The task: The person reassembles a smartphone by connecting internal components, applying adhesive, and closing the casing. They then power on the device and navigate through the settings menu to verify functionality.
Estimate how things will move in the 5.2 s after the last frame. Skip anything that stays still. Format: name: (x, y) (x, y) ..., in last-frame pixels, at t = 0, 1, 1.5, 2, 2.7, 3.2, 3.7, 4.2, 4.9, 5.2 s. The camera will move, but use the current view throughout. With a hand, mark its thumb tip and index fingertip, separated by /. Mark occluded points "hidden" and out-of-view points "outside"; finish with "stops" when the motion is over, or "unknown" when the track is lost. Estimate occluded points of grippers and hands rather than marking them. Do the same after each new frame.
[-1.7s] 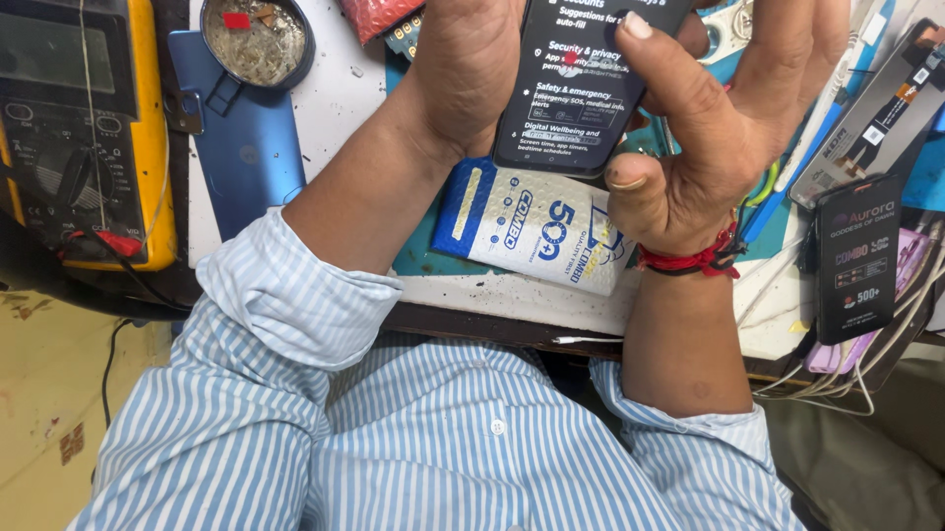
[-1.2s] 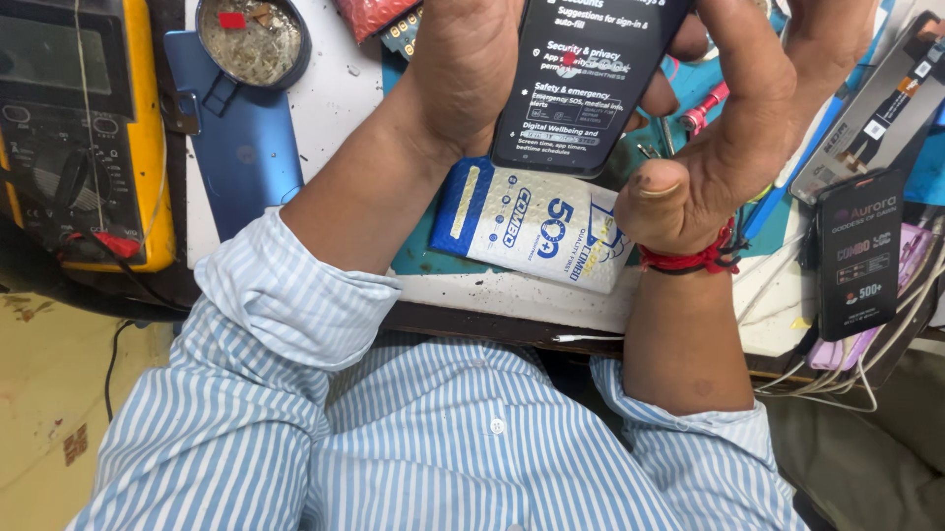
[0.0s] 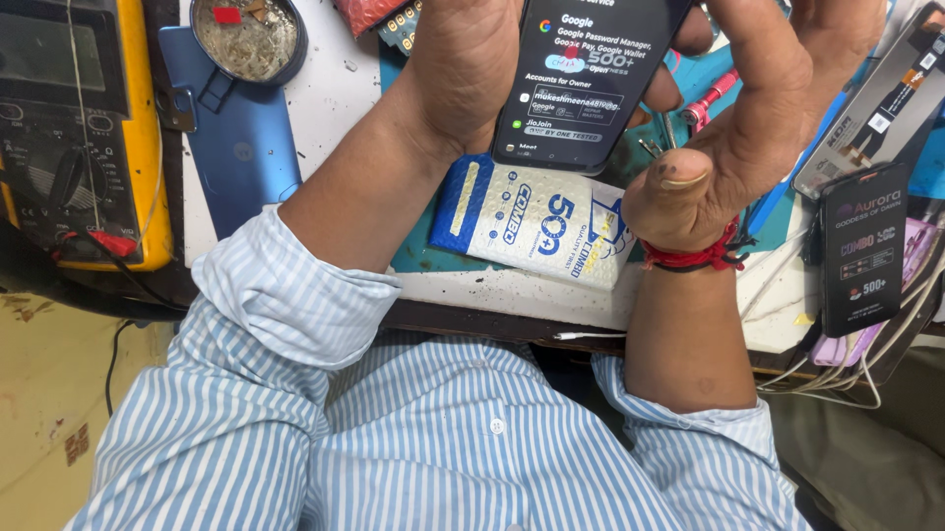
left hand: outside outside outside outside/(651, 12) outside/(661, 3) outside/(648, 9) outside outside outside/(641, 16) outside
right hand: (669, 192)/outside (626, 160)/outside (594, 163)/outside (604, 154)/(674, 22) (608, 155)/(662, 32) (603, 156)/(661, 25) (601, 164)/(623, 59) (629, 124)/outside (582, 165)/(696, 17) (606, 164)/(770, 17)

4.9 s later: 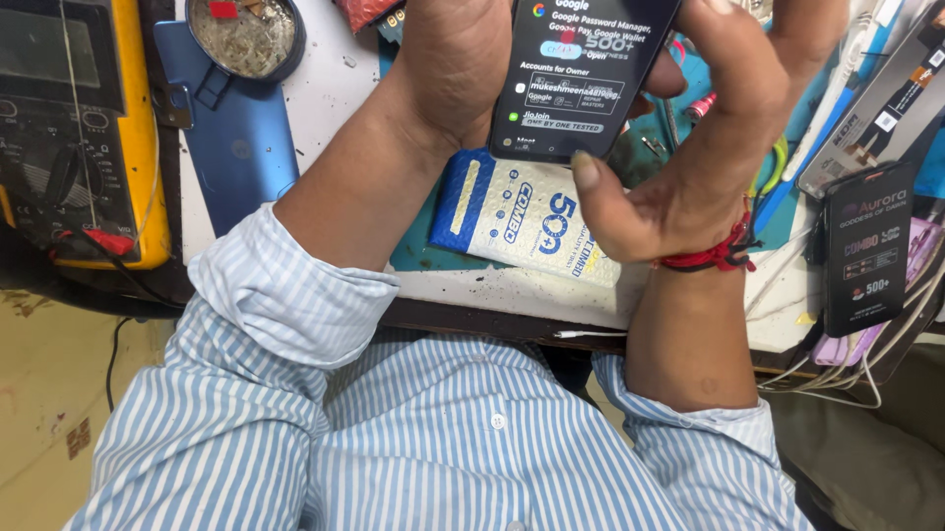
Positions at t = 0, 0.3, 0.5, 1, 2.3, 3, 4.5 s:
left hand: outside/(644, 12) outside outside outside outside/(639, 14) outside/(632, 1) outside/(637, 4)
right hand: (583, 164)/(701, 13) (608, 163)/(776, 14) (608, 160)/(777, 10) (585, 164)/outside (698, 87)/outside (592, 164)/(572, 141) (579, 179)/(565, 125)

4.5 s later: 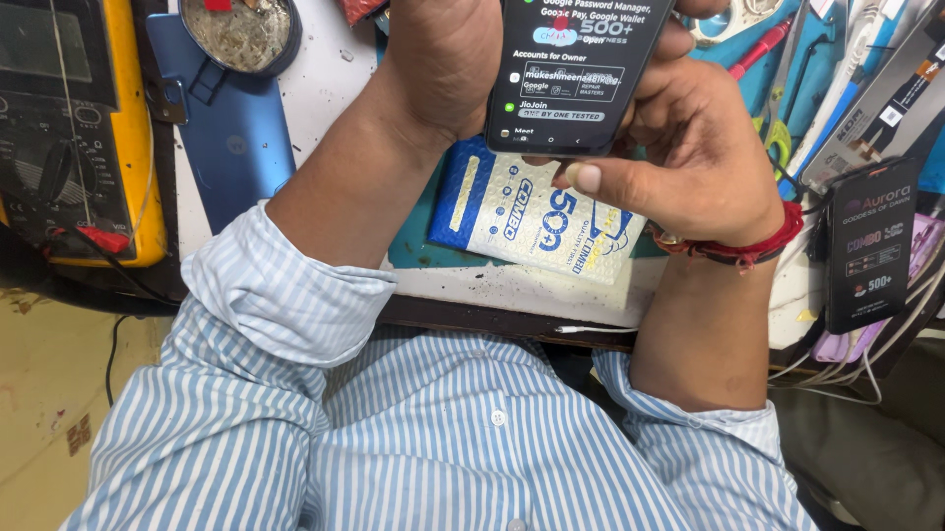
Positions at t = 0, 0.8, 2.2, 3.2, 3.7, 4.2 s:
left hand: outside outside outside outside/(648, 5) outside outside
right hand: (579, 175)/(565, 120) (571, 174)/(566, 125) (588, 138)/(580, 95) (596, 160)/(579, 101) (685, 159)/(771, 12) (604, 219)/(661, 69)

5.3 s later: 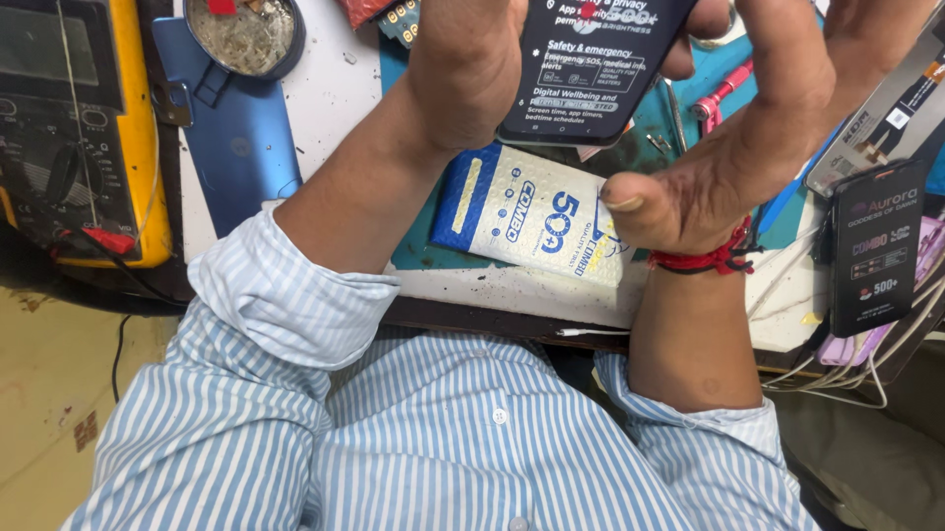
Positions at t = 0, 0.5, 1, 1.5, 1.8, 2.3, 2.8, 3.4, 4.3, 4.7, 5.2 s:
left hand: outside outside outside outside outside outside outside/(655, 3) outside outside/(653, 13) stops
right hand: (601, 195)/outside (624, 190)/outside (621, 181)/outside (570, 218)/(618, 79) (604, 157)/outside (603, 161)/outside (622, 158)/(832, 7) (604, 150)/(671, 25) (620, 148)/outside (625, 142)/(704, 3) (625, 145)/(699, 10)

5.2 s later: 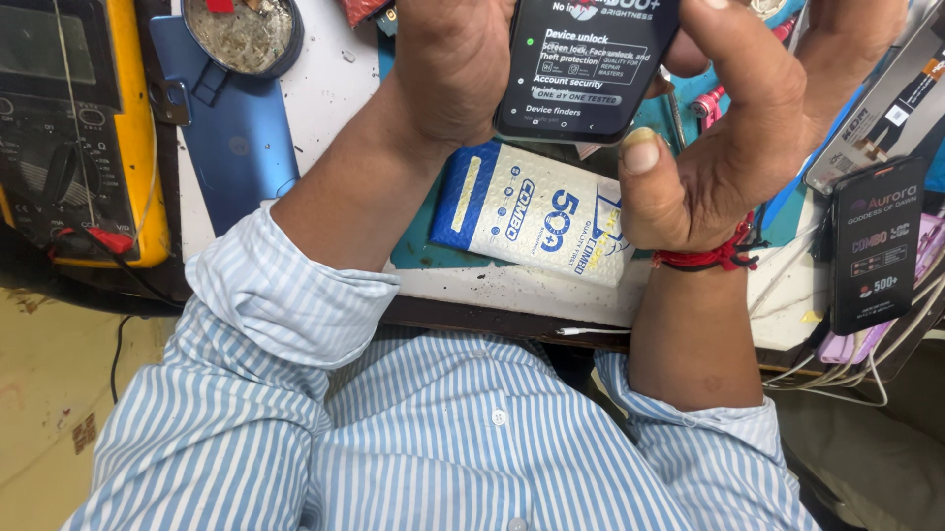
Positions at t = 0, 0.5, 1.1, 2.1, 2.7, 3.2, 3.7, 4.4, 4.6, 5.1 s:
left hand: outside/(651, 10) outside outside outside/(621, 4) outside/(604, 3) outside outside/(635, 5) outside outside outside/(653, 1)
right hand: (624, 143)/(698, 7) (584, 165)/(613, 68) (622, 150)/(670, 37) (621, 175)/(673, 49) (629, 161)/(676, 44) (643, 125)/outside (627, 138)/(696, 6) (611, 166)/(641, 70) (608, 177)/(624, 90) (590, 192)/(619, 112)

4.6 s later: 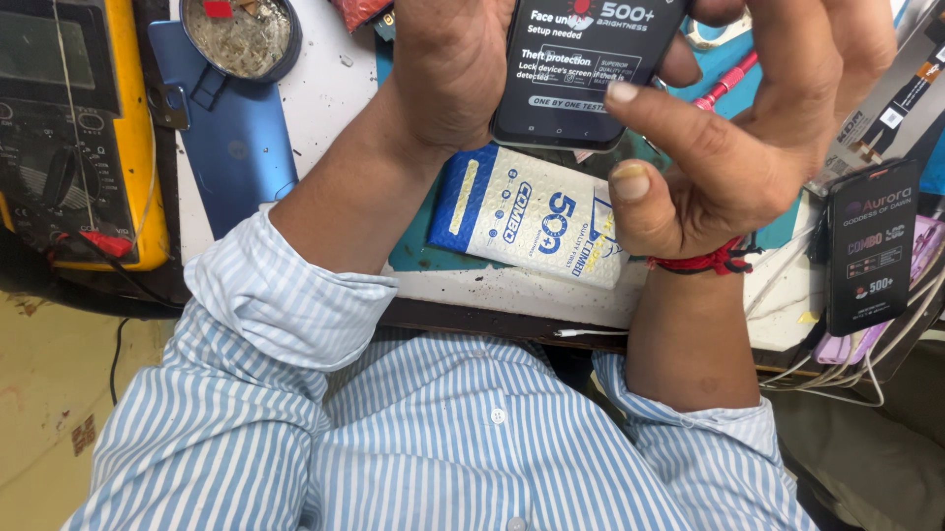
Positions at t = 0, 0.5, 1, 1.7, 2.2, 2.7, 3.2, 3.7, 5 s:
black smartphone: (588, 50) (588, 50) (585, 50) (588, 51) (587, 51) (603, 59) (594, 43) (594, 48) (604, 81)
left hand: outside outside/(648, 6) (436, 37)/outside outside/(653, 1) outside (546, 3)/outside outside outside (635, 8)/(647, 36)
right hand: (605, 180)/(620, 94) (587, 195)/(616, 116) (600, 179)/(625, 75) (692, 193)/(688, 66) (692, 191)/(691, 64) (664, 142)/(674, 45) (803, 51)/(765, 27) (726, 36)/(665, 35) (713, 49)/(681, 63)

